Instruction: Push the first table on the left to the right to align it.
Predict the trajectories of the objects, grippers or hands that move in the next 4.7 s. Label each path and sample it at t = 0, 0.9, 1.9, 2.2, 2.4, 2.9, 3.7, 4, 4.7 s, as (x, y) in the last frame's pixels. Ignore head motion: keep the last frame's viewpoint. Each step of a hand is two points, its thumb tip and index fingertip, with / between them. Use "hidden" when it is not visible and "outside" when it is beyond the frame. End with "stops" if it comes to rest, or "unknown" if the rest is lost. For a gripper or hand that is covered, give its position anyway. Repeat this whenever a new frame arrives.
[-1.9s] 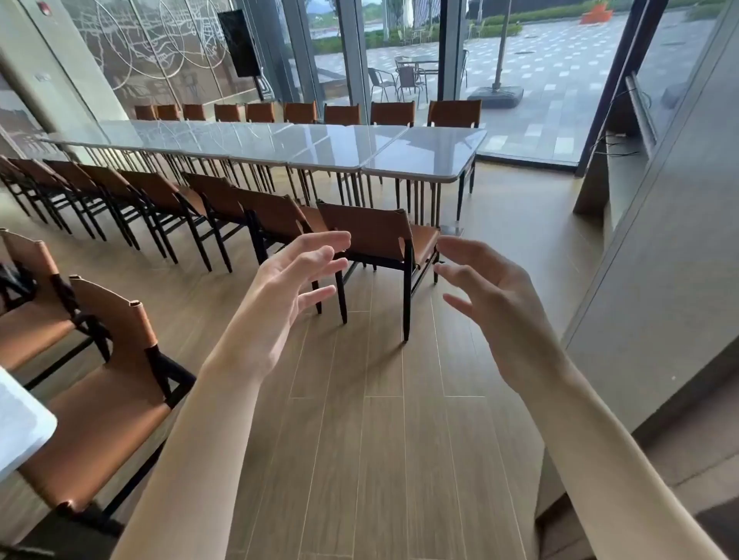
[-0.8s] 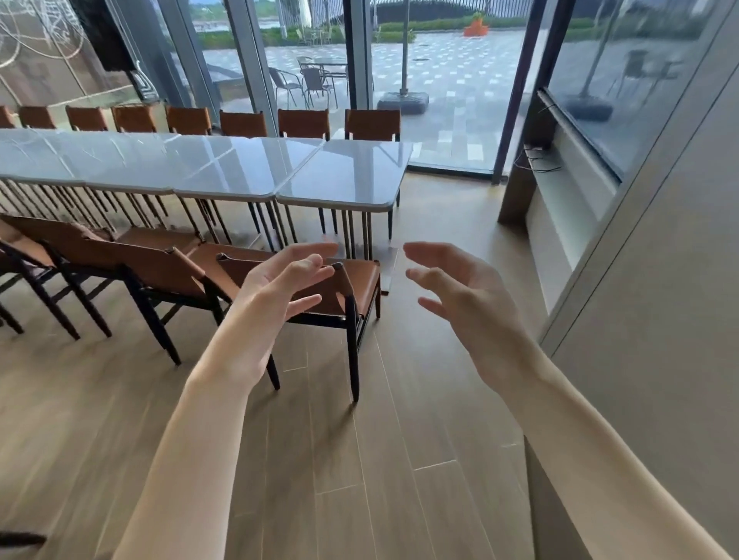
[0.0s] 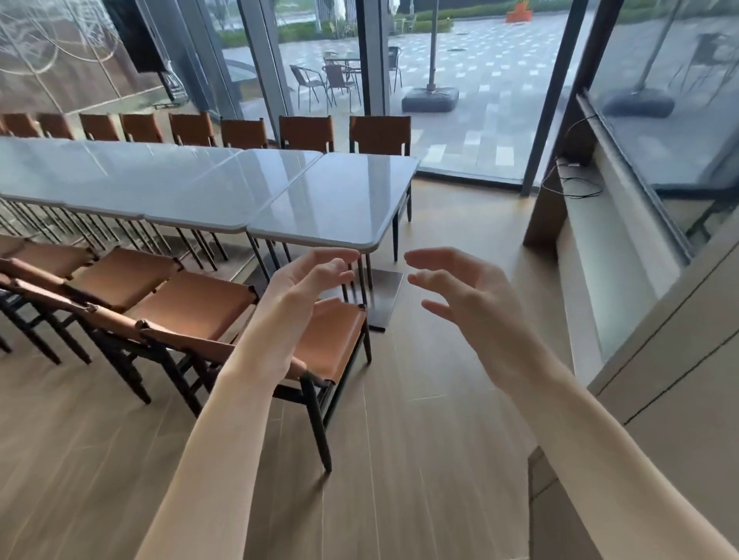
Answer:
left hand: (342, 263)/(362, 257) (358, 132)/(367, 133) (392, 104)/(399, 106) (389, 100)/(396, 102) (388, 94)/(391, 98) (366, 87)/(370, 91) (341, 100)/(345, 100) (342, 101)/(345, 102) (365, 110)/(365, 112)
right hand: (422, 273)/(405, 254) (407, 142)/(398, 133) (423, 101)/(416, 97) (430, 95)/(424, 90) (425, 95)/(418, 91) (390, 87)/(384, 84) (357, 94)/(352, 91) (352, 94)/(349, 92) (368, 104)/(366, 102)

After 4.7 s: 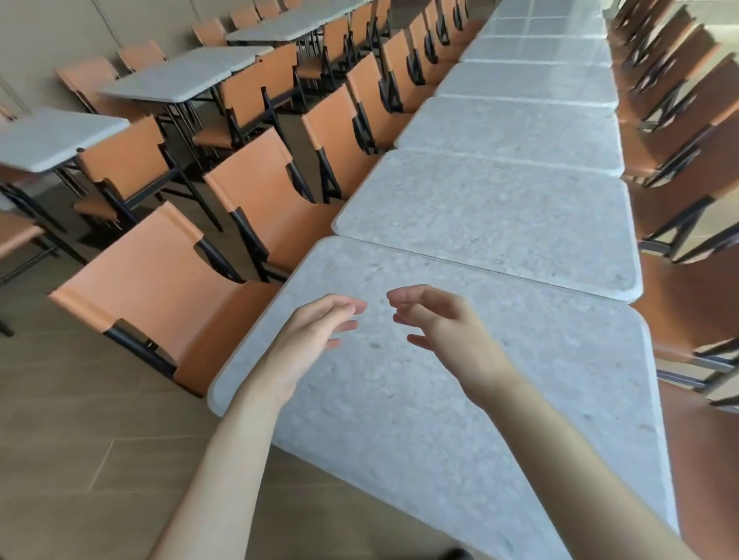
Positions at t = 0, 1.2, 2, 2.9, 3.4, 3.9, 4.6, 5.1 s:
left hand: (349, 301)/(369, 308) outside outside outside outside outside unknown
right hand: (404, 308)/(386, 298) outside outside outside outside outside unknown

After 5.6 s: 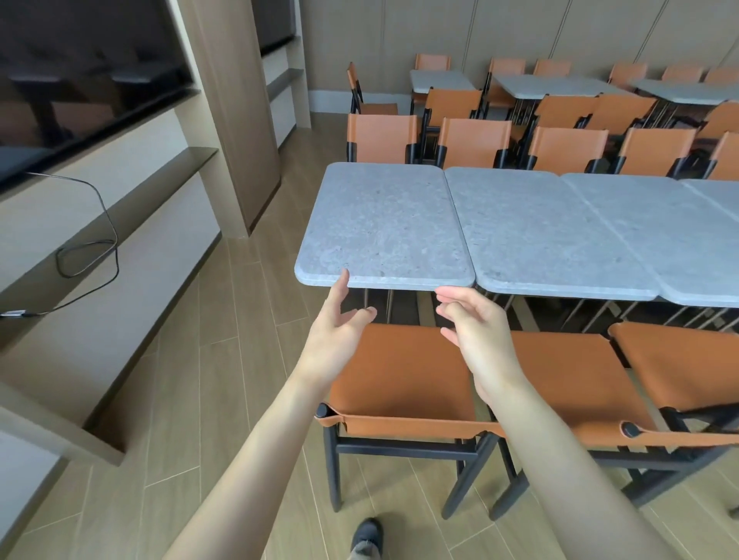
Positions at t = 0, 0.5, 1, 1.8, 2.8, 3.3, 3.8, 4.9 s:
grey marble-top table: (386, 217) (386, 217) (386, 217) (387, 231) (388, 235) (387, 234) (391, 234) (394, 232)
left hand: (371, 304)/(349, 264) (378, 256)/(376, 243) (382, 277)/(381, 254) (384, 289)/(388, 256) (385, 288)/(389, 255) (388, 286)/(383, 264) (380, 288)/(388, 255) (382, 285)/(389, 251)
right hand: (446, 307)/(434, 289) (416, 255)/(407, 246) (403, 264)/(411, 247) (398, 281)/(403, 257) (399, 286)/(402, 262) (399, 287)/(401, 265) (397, 279)/(401, 265) (399, 279)/(401, 261)

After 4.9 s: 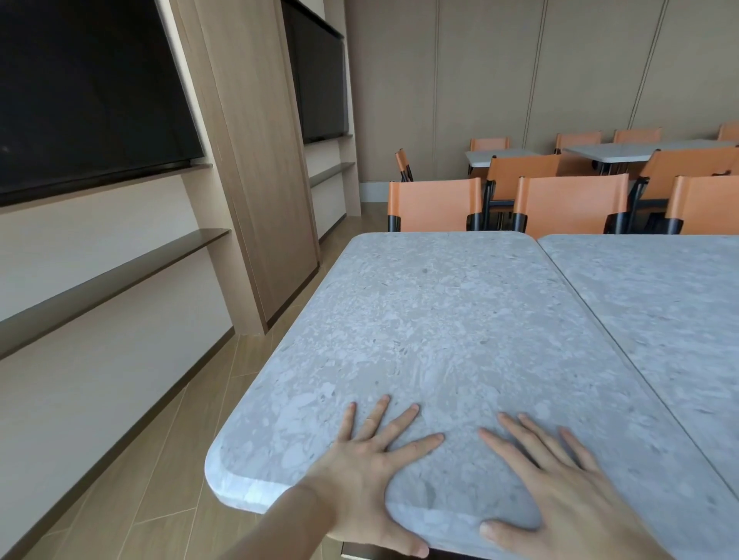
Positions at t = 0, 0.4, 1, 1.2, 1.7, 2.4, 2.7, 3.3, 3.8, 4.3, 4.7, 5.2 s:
grey marble-top table: (456, 352) (457, 351) (454, 346) (442, 332) stops
grey marble-top table: (681, 323) (681, 323) (681, 323) (681, 323) outside outside outside outside outside outside outside outside
left hand: (426, 551)/(446, 432) (441, 520)/(445, 430) (453, 471)/(438, 428) (535, 481)/(480, 439) outside outside outside outside outside outside unknown
right hand: (481, 541)/(480, 452) (502, 494)/(481, 424) (515, 496)/(509, 429) (628, 554)/(583, 475) outside outside outside outside outside outside unknown

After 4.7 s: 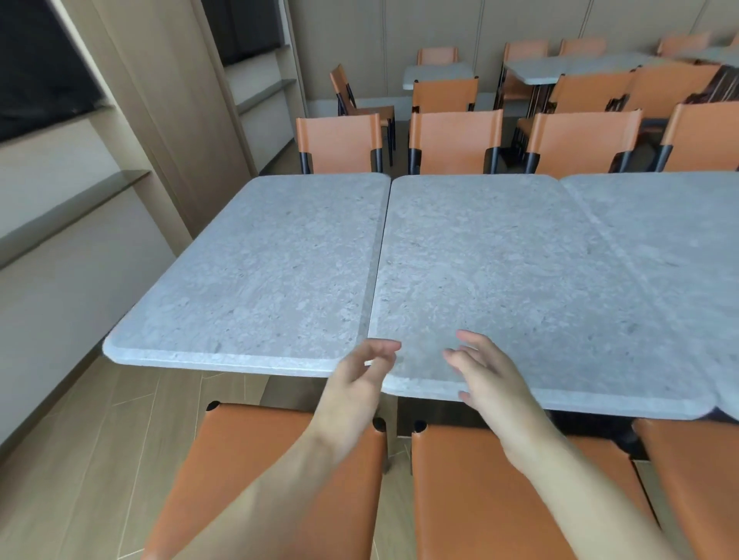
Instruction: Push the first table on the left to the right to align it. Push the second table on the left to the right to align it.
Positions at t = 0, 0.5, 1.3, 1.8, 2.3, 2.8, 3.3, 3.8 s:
left hand: (393, 357)/(411, 351) outside/(99, 210) unknown
right hand: (447, 350)/(451, 329) (260, 198)/(302, 159) unknown

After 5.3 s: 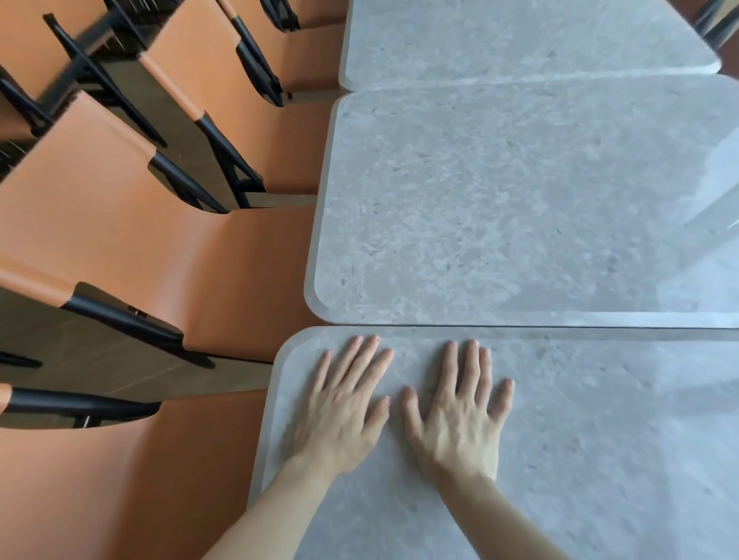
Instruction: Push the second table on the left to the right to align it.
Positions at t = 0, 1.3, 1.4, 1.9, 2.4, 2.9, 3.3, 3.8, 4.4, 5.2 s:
grey marble-top table: (531, 473) (528, 474) (528, 476) (534, 489) (595, 555) stops
left hand: (384, 396)/(384, 350) (384, 391)/(390, 343) (384, 391)/(390, 343) (383, 391)/(390, 342) (383, 401)/(392, 343) (336, 541)/(353, 482) outside unknown
right hand: (411, 392)/(457, 353) (411, 388)/(458, 350) (410, 387)/(457, 347) (408, 384)/(458, 339) (337, 547)/(384, 488) (331, 549)/(383, 500) outside unknown

